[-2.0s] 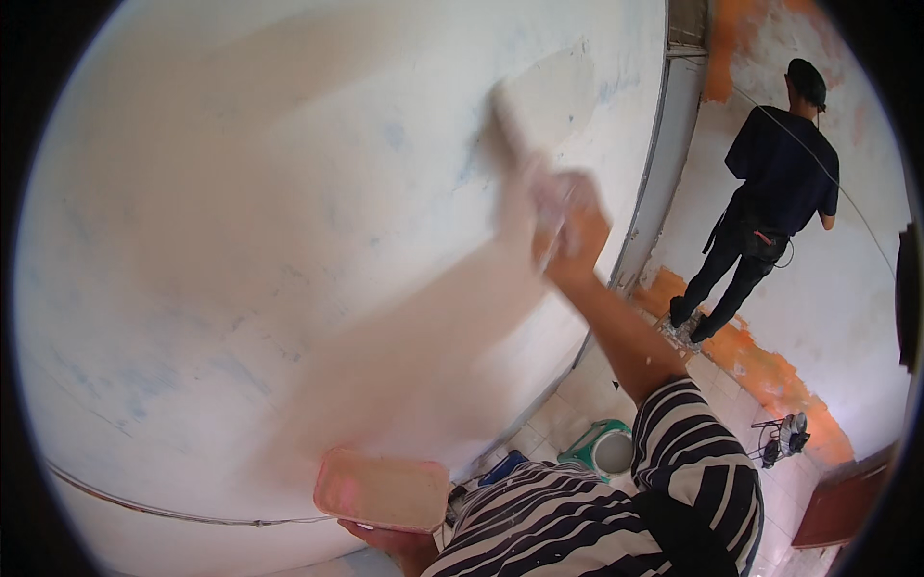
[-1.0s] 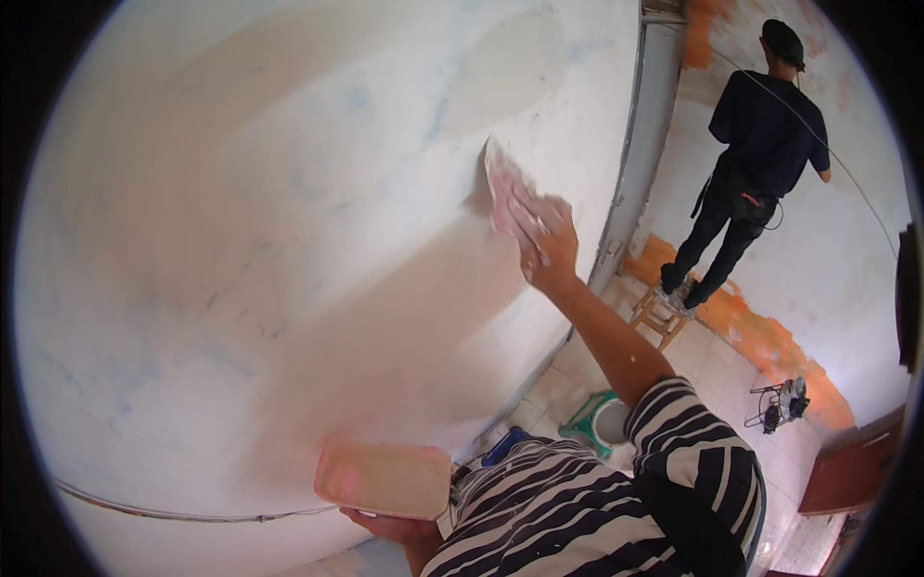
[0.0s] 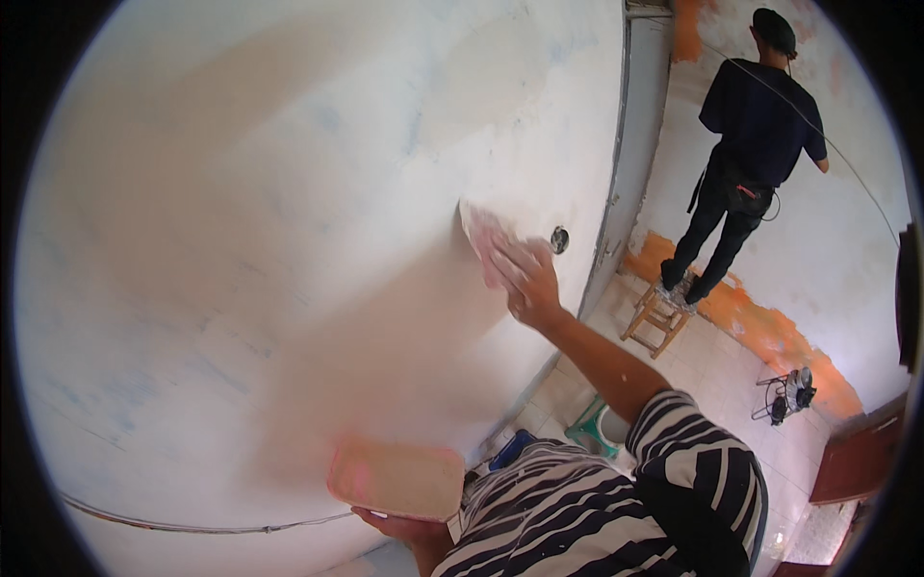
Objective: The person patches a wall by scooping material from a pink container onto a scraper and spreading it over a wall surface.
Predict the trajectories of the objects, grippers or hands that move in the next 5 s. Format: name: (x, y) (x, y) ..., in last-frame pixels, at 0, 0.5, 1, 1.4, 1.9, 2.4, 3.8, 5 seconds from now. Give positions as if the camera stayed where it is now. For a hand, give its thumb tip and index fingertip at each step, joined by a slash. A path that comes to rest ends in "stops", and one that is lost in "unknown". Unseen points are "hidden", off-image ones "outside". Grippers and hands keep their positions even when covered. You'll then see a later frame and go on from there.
pink plastic putty container: (396, 480) (389, 487) (386, 486) (400, 465) (407, 449) (395, 473) (329, 549) (335, 541)
putty-covered red scraper: (488, 242) (478, 228) (565, 119) (574, 115) (563, 88) (512, 129) (340, 546) (340, 553)
left hand: (353, 502)/(369, 461) (347, 509)/(363, 465) (347, 511)/(363, 468) (358, 490)/(373, 444) (362, 478)/(380, 434) (355, 505)/(367, 461) (316, 571)/(305, 547) (325, 567)/(313, 542)
right hand: (513, 252)/(500, 238) (509, 233)/(500, 217) (553, 161)/(554, 147) (572, 157)/(571, 128) (546, 137)/(545, 117) (509, 186)/(503, 169) (352, 536)/(329, 537) (344, 546)/(327, 542)

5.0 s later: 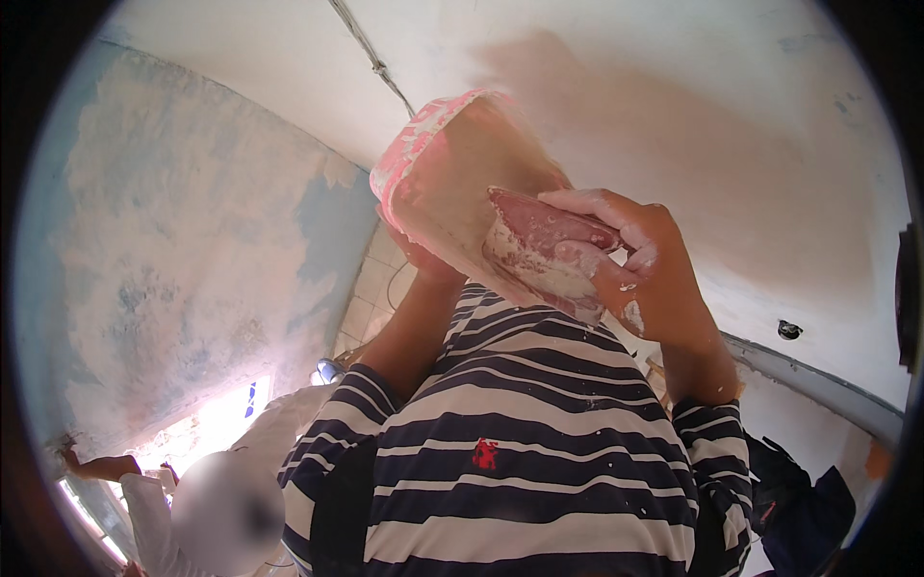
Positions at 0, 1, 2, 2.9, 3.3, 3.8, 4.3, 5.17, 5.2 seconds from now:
pink plastic putty container: (459, 190) (410, 211) (780, 48) (824, 56) (831, 66) (842, 90) (861, 124) (858, 133) (859, 134)
putty-covered red scraper: (546, 248) (491, 252) hidden hidden hidden hidden hidden hidden hidden
left hand: (382, 207)/(419, 155) (349, 214)/(373, 165) (762, 13)/(772, 40) unknown
right hand: (585, 252)/(550, 203) (540, 262)/(512, 208) unknown

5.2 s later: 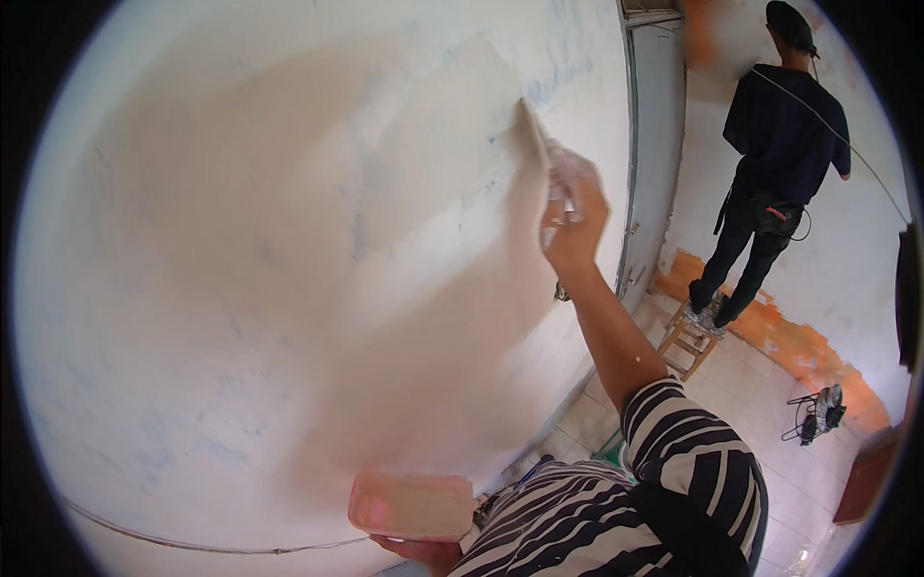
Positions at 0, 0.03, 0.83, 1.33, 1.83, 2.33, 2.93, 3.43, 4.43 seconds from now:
pink plastic putty container: (410, 508) (411, 508) (412, 517) (399, 525) (396, 518) (401, 517) (408, 509) (411, 522) (362, 538)
putty-covered red scraper: (549, 156) (534, 157) (531, 159) (467, 199) (501, 187) (544, 197) (454, 291) (453, 327) (418, 525)
left hand: (371, 531)/(384, 492) (371, 531)/(385, 492) (370, 543)/(378, 503) (361, 553)/(365, 513) (361, 545)/(368, 505) (367, 542)/(377, 503) (371, 533)/(384, 494) (374, 541)/(389, 504) (334, 560)/(331, 530)
right hand: (552, 191)/(549, 167) (536, 204)/(530, 180) (512, 225)/(505, 198) (456, 286)/(446, 255) (496, 247)/(490, 216) (534, 241)/(539, 223) (476, 329)/(457, 310) (476, 357)/(455, 341) (443, 528)/(436, 514)

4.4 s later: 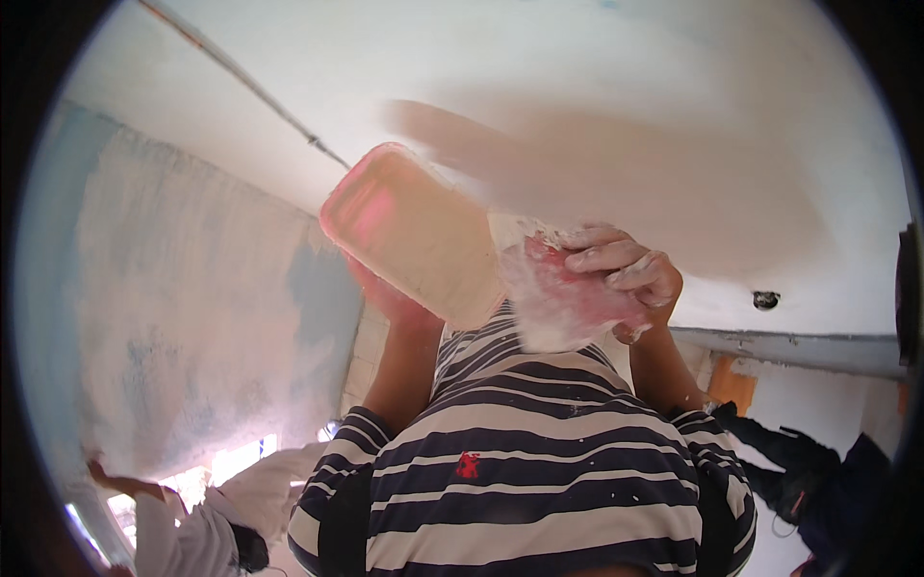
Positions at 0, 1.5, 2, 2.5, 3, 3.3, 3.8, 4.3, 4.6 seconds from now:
pink plastic putty container: (416, 237) (462, 240) (464, 243) (472, 239) (481, 263) (474, 255) (477, 260) (536, 246) (621, 243)
putty-covered red scraper: (560, 288) (586, 229) (568, 230) (580, 227) (613, 262) (600, 263) (602, 271) (646, 267) (703, 260)
left hand: (348, 241)/(383, 196) (382, 207)/(428, 183) (397, 198)/(436, 187) (401, 195)/(442, 184) (403, 206)/(454, 191) (398, 202)/(445, 189) (405, 202)/(454, 189) (469, 204)/(505, 184) (576, 226)/(589, 192)
right hand: (593, 324)/(609, 298) (627, 236)/(614, 197) (608, 231)/(572, 196) (610, 221)/(576, 182) (640, 256)/(607, 209) (633, 256)/(590, 213) (631, 266)/(595, 224) (658, 255)/(636, 225) (711, 247)/(691, 225)

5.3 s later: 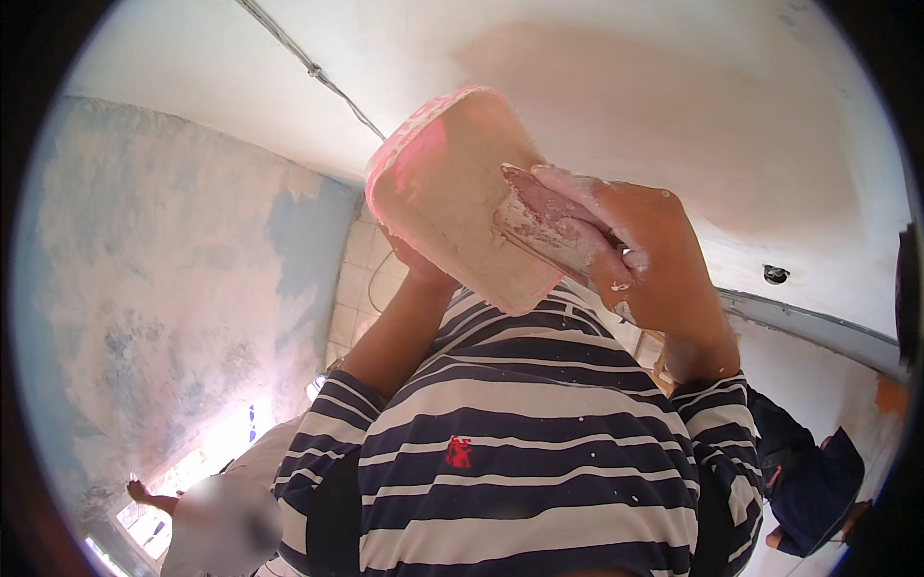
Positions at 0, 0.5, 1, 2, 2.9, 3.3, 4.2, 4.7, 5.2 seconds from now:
pink plastic putty container: hidden hidden hidden (442, 180) (465, 171) (474, 150) (372, 384) (381, 379) (411, 387)
putty-covered red scraper: (552, 224) (546, 239) (550, 254) (541, 224) (562, 193) (567, 201) outside hidden hidden
right hand: (579, 229)/(546, 172) (582, 244)/(532, 186) (598, 257)/(536, 202) (595, 213)/(569, 141) (612, 196)/(589, 123) (616, 200)/(598, 135) outside unknown

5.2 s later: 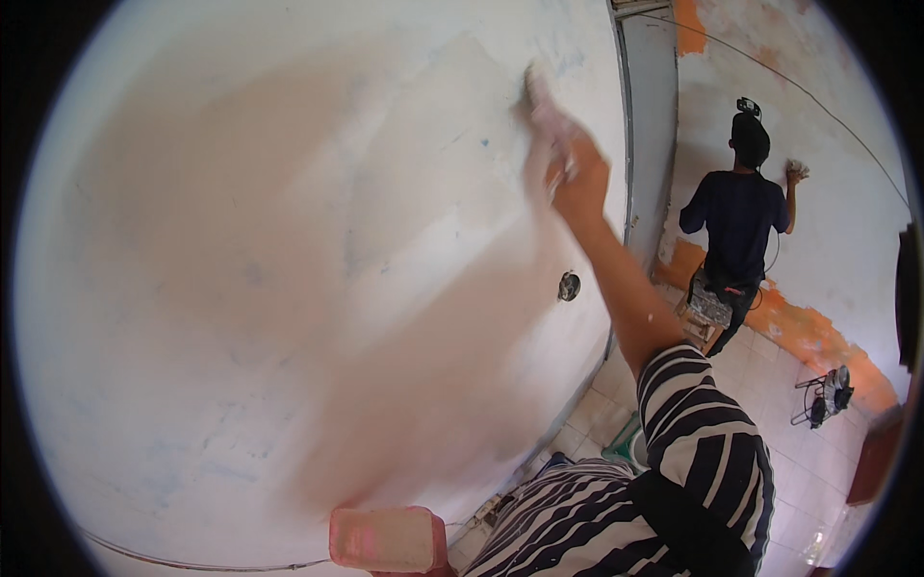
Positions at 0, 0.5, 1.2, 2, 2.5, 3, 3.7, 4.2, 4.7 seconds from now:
pink plastic putty container: (387, 539) (386, 512) (337, 484) (368, 478) (378, 467) (390, 509) (372, 513) (379, 509) (384, 516)
putty-covered red scraper: (544, 110) (487, 155) (480, 97) (492, 147) (534, 98) (550, 123) (424, 293) (424, 263) (449, 253)
left hand: (364, 553)/(373, 527) (359, 519)/(367, 493) (313, 500)/(318, 468) (339, 490)/(346, 457) (358, 471)/(374, 465) (368, 510)/(382, 500) (351, 520)/(370, 508) (354, 518)/(367, 495) (356, 527)/(369, 506)
right hand: (565, 164)/(554, 130) (515, 190)/(503, 159) (484, 127)/(488, 105) (504, 152)/(500, 132) (541, 131)/(541, 109) (552, 160)/(552, 134) (460, 298)/(454, 275) (457, 280)/(453, 257) (470, 277)/(460, 265)

